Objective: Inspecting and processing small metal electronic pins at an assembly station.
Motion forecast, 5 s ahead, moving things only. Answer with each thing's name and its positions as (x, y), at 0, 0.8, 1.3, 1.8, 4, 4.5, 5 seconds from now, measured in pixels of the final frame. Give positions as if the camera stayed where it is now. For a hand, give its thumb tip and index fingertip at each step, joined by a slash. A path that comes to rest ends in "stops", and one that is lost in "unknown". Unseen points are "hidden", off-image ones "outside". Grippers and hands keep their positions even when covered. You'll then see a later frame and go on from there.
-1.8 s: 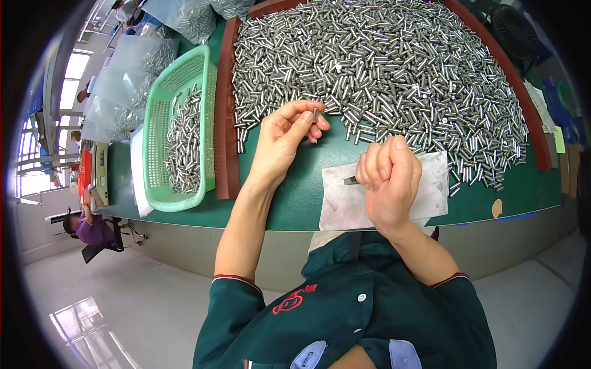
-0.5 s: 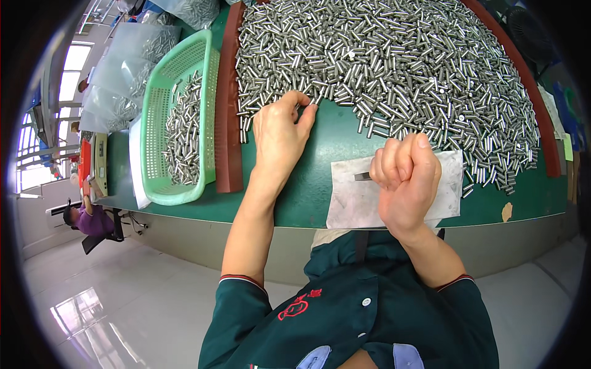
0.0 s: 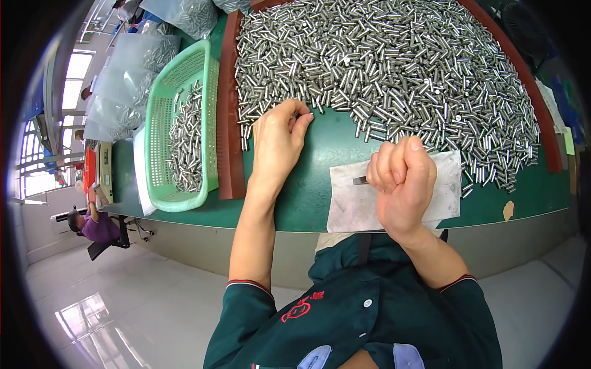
left hand: (305, 118)/(300, 114) (302, 107)/(310, 109) (301, 106)/(316, 105) (291, 113)/(285, 113) (290, 102)/(289, 108) (306, 111)/(304, 98) (306, 111)/(310, 101)

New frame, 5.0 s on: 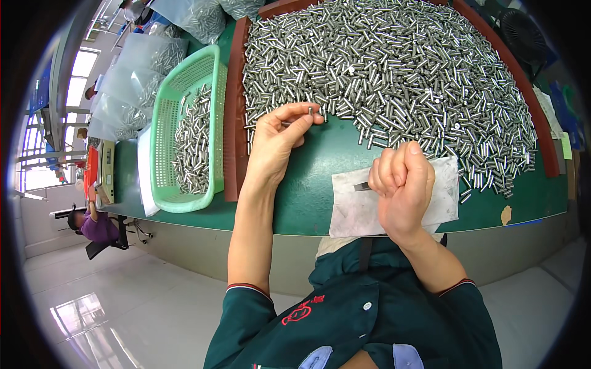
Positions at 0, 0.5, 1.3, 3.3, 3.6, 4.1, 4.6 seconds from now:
small metal pin: (310, 112) (336, 177) (346, 183) (347, 182) (310, 170) hidden hidden
left hand: (310, 118)/(314, 108) (337, 182)/(334, 175) (337, 186)/(333, 186) (338, 186)/(334, 186) (322, 173)/(322, 173) (272, 121)/(284, 143) (301, 123)/(306, 116)
right hand: (409, 144)/(399, 182) (414, 139)/(402, 175) (413, 137)/(401, 174) (398, 147)/(387, 182) (401, 147)/(387, 183) (395, 146)/(390, 181) (402, 146)/(391, 182)

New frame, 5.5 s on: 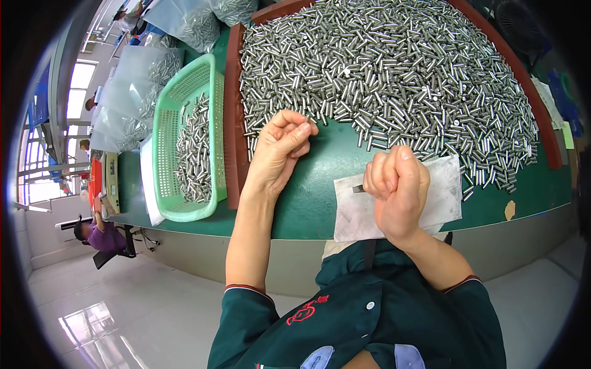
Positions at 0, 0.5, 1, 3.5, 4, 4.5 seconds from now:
small metal pin: (308, 121) (302, 117) (150, 141) hidden hidden hidden
small metal pin: hidden hidden hidden (317, 120) (314, 120) (301, 126)
left hand: (305, 127)/(301, 123) (292, 115)/(304, 125) (158, 146)/(153, 142) (309, 117)/(324, 112) (303, 116)/(323, 114) (289, 115)/(301, 114)

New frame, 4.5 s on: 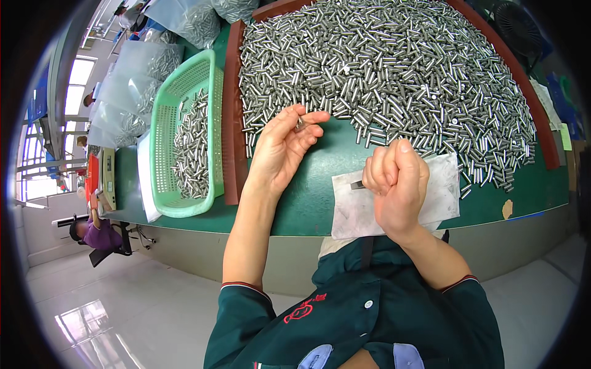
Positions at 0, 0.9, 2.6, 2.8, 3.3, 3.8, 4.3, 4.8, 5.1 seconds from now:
small metal pin: hidden hidden (324, 122) (328, 142) (337, 191) (345, 191) (349, 189) stops
left hand: (287, 111)/(300, 110) (331, 119)/(313, 118) (323, 126)/(330, 123) (333, 148)/(331, 147) (340, 197)/(333, 192) (341, 196)/(337, 194) stops

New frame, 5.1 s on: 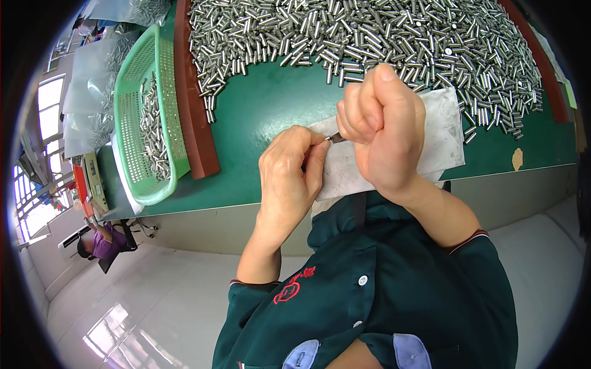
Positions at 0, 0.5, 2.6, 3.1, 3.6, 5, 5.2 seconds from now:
small metal pin: (328, 138) (287, 126) hidden hidden hidden hidden hidden
small metal pin: hidden hidden hidden hidden (295, 65) (291, 57) (296, 77)
left hand: (320, 146)/(313, 148) (286, 130)/(284, 127) (277, 55)/(288, 53) (298, 59)/(286, 72) (286, 73)/(280, 72) (283, 57)/(296, 55) (294, 84)/(298, 84)
right hand: (386, 67)/(378, 120) (404, 74)/(393, 126) unknown

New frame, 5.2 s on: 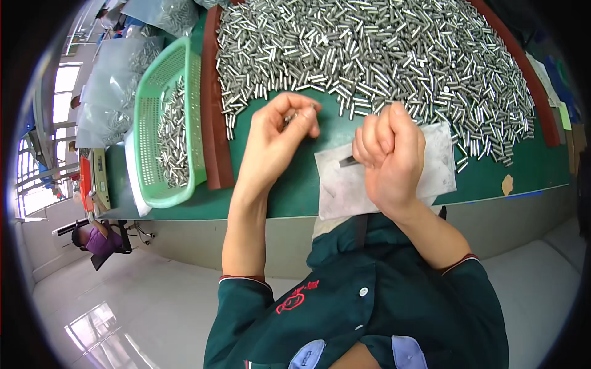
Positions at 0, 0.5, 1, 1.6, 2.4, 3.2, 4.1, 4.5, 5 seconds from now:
flat metal scraper blade: (347, 161) (352, 165) (350, 165) (347, 167) (350, 168) (375, 154) (378, 166) (376, 166) (372, 169)
small metal pin: (312, 108) (336, 165) (336, 166) (337, 166) (299, 136) hidden hidden hidden hidden
small metal pin: hidden hidden hidden hidden hidden (340, 160) (355, 166) stops
left hand: (310, 115)/(313, 115) (330, 172)/(321, 171) (329, 171)/(323, 174) (330, 172)/(323, 174) (287, 123)/(304, 126) (332, 167)/(327, 163) (346, 171)/(342, 171) (348, 172)/(343, 173) (345, 168)/(341, 168)
right hand: (394, 106)/(388, 149) (406, 105)/(397, 150) (403, 105)/(395, 150) (391, 111)/(384, 156) (378, 121)/(373, 163) (439, 104)/(423, 147) (429, 107)/(419, 149) (420, 111)/(409, 155) (408, 114)/(398, 157)

